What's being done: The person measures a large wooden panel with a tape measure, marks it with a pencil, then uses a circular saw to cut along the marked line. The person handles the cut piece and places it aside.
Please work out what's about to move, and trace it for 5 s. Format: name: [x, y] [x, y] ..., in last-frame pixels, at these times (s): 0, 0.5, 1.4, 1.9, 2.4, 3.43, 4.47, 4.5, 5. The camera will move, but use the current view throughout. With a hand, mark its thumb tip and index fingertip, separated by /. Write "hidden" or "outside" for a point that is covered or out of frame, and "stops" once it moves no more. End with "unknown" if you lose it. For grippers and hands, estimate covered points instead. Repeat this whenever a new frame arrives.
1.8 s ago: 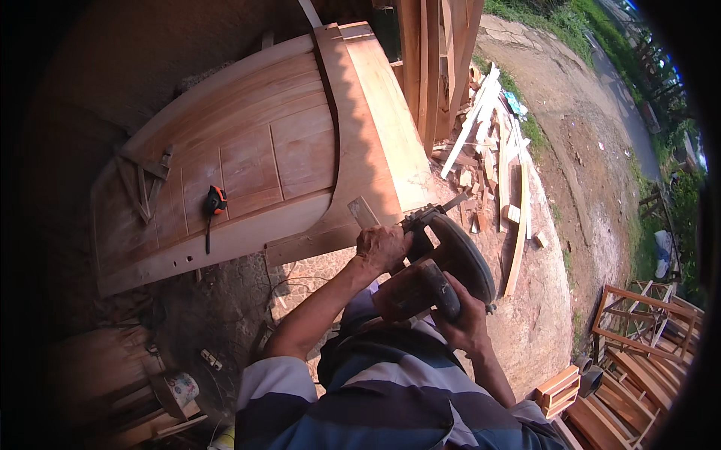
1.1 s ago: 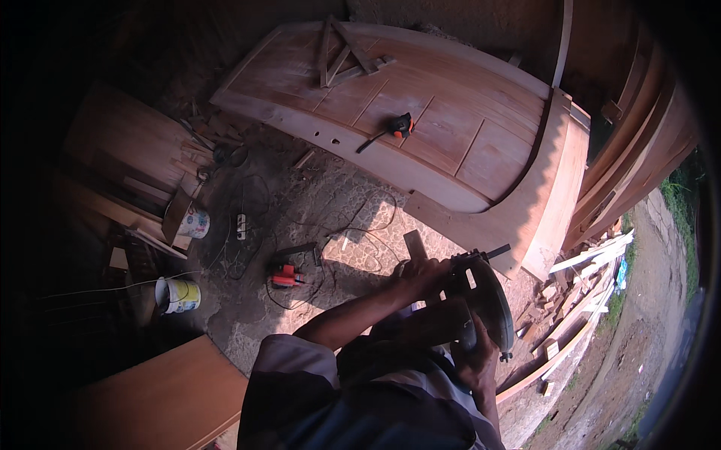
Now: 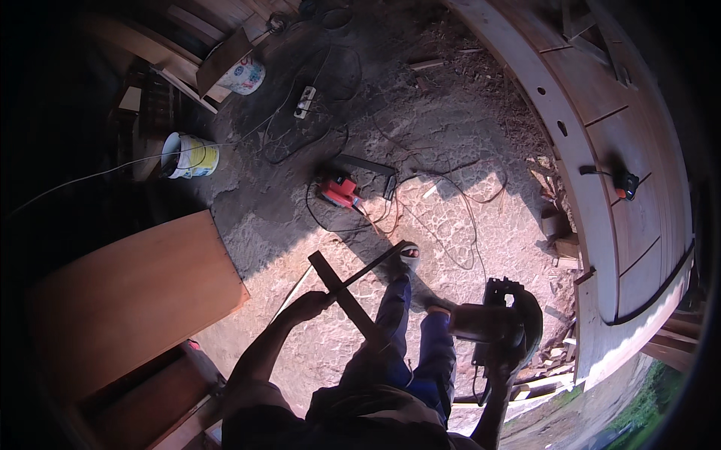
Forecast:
circular saw: [501, 324] [469, 299] [529, 397] [555, 432] [573, 404] [568, 398] [565, 400] [564, 400] [570, 398]
T-shaped saw edge guide: [340, 291] [341, 253] [345, 259] stops
left hand: [336, 294]/[327, 308] [340, 254]/[341, 265] [538, 235]/[544, 222] [556, 330]/[592, 321] [556, 332]/[593, 325] [560, 339]/[594, 327] stops
right hand: [493, 339]/[511, 321] [468, 317]/[481, 297] [494, 421]/[524, 403] [537, 437]/[554, 436] [558, 409]/[570, 409] [552, 408]/[562, 404] [551, 414]/[549, 412] [550, 414]/[549, 412] [554, 414]/[557, 407]

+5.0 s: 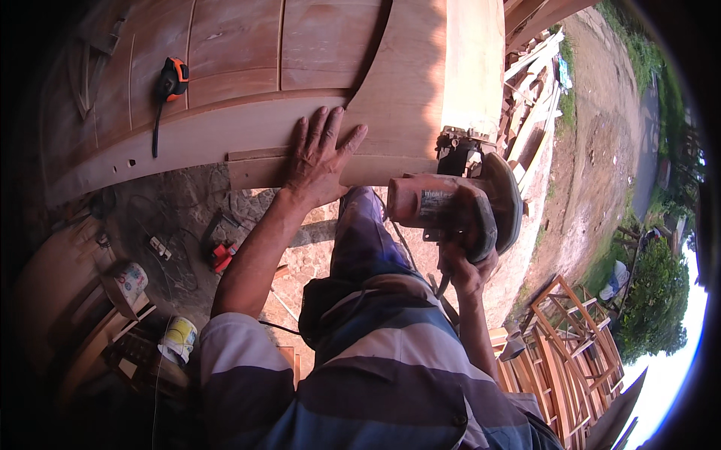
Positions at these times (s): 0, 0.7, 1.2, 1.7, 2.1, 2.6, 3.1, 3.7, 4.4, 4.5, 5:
circular saw: [463, 200] [462, 201] [462, 200] [458, 200] [457, 197] [455, 195] [457, 197] [457, 198] [456, 207] [455, 209] [451, 211]
left hand: [351, 182]/[364, 127] [356, 182]/[367, 127] [357, 185]/[363, 128] [377, 100]/[387, 72] [379, 88]/[387, 60] [376, 88]/[384, 61] [377, 86]/[385, 59] [385, 82]/[394, 54] [379, 80]/[390, 54] [378, 81]/[387, 54] [368, 83]/[376, 55]
right hand: [452, 244]/[459, 224] [452, 245]/[458, 238] [451, 242]/[455, 231] [437, 237]/[461, 207] [440, 231]/[459, 216] [433, 226]/[448, 218] [436, 226]/[447, 215] [448, 234]/[461, 203] [437, 241]/[447, 231] [436, 240]/[446, 233] [426, 250]/[442, 225]

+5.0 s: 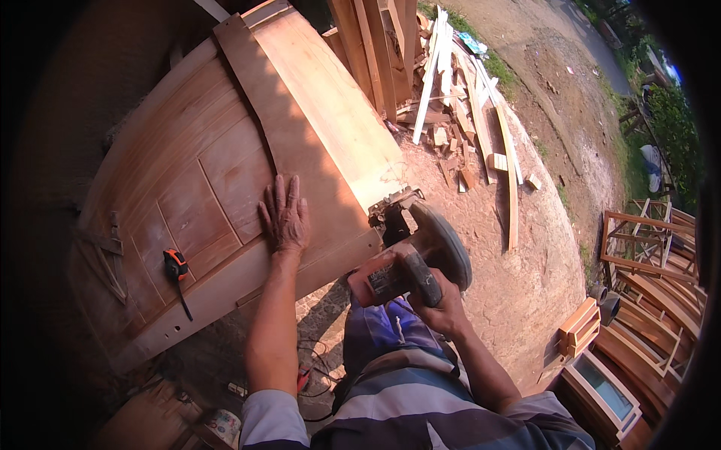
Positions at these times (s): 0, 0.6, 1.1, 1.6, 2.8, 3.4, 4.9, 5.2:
right hand: [411, 302]/[414, 274] [407, 308]/[410, 274] [407, 307]/[411, 275] [411, 302]/[415, 271] [412, 299]/[416, 271] [419, 294]/[422, 275] stops

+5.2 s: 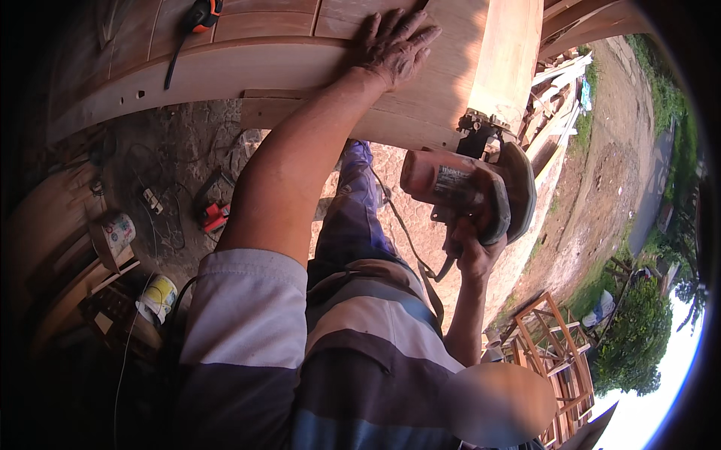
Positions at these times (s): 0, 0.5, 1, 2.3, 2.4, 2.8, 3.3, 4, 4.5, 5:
circular saw: [474, 183] [473, 185] [472, 182] [482, 161] [483, 157] [486, 157] [494, 149] [500, 145] [506, 139] [514, 132]
left hand: [425, 50]/[434, 27] [423, 53]/[436, 31] [417, 63]/[432, 39] [402, 77]/[418, 51] [403, 77]/[420, 51] [402, 85]/[418, 55] [399, 91]/[416, 62] [398, 108]/[408, 72] [389, 114]/[399, 80] [391, 119]/[401, 88]
right hand: [462, 219]/[471, 209] [464, 219]/[472, 216] [455, 220]/[464, 212] [457, 194]/[466, 186] [458, 193]/[468, 184] [458, 192]/[470, 180] [467, 186]/[480, 169] [476, 178]/[489, 158] [482, 172]/[496, 149] [490, 162]/[501, 145]

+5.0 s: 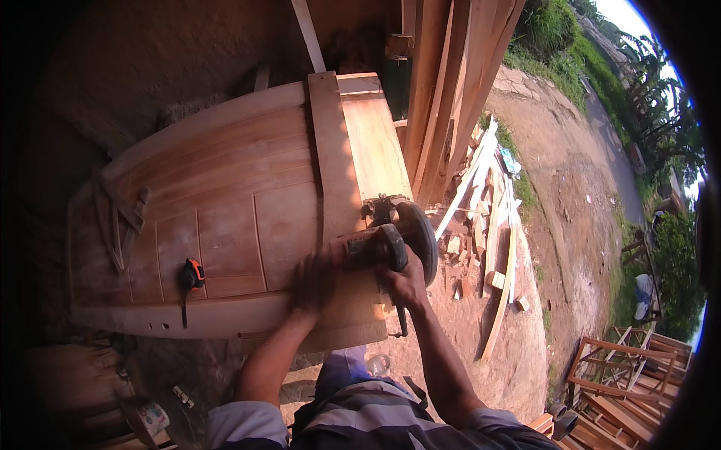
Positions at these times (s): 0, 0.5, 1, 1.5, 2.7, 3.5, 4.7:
circular saw: [386, 240] [382, 220] [380, 208] [377, 197] [372, 183] [369, 169] [361, 139]
left hand: [331, 274]/[329, 252] [337, 281]/[336, 253] [334, 283]/[336, 262] [336, 292]/[339, 271] [337, 305]/[338, 282] [340, 309]/[341, 286] [341, 319]/[342, 295]
right hand: [380, 266]/[386, 252] [378, 246]/[383, 234] [372, 229]/[378, 216] [369, 218]/[376, 206] [363, 206]/[370, 194] [362, 188]/[367, 178] [354, 156]/[358, 146]

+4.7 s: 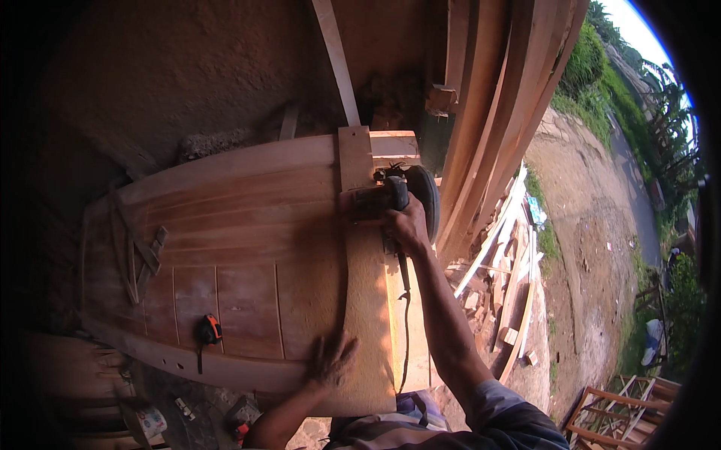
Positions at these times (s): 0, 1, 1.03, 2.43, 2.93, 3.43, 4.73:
circular saw: [394, 195] [391, 169] [390, 169] [383, 139] [381, 131] [378, 120] [516, 403]
left hand: [352, 366]/[357, 344] [353, 370]/[355, 348] [352, 371]/[355, 348] [354, 368]/[353, 346] [354, 371]/[354, 348] [346, 374]/[351, 347] [324, 341]/[322, 317]
right hand: [386, 212]/[390, 202] [377, 183]/[383, 176] [377, 182]/[383, 175] [370, 143]/[373, 136] [371, 134]/[374, 128] [370, 123]/[376, 118] [507, 420]/[519, 409]

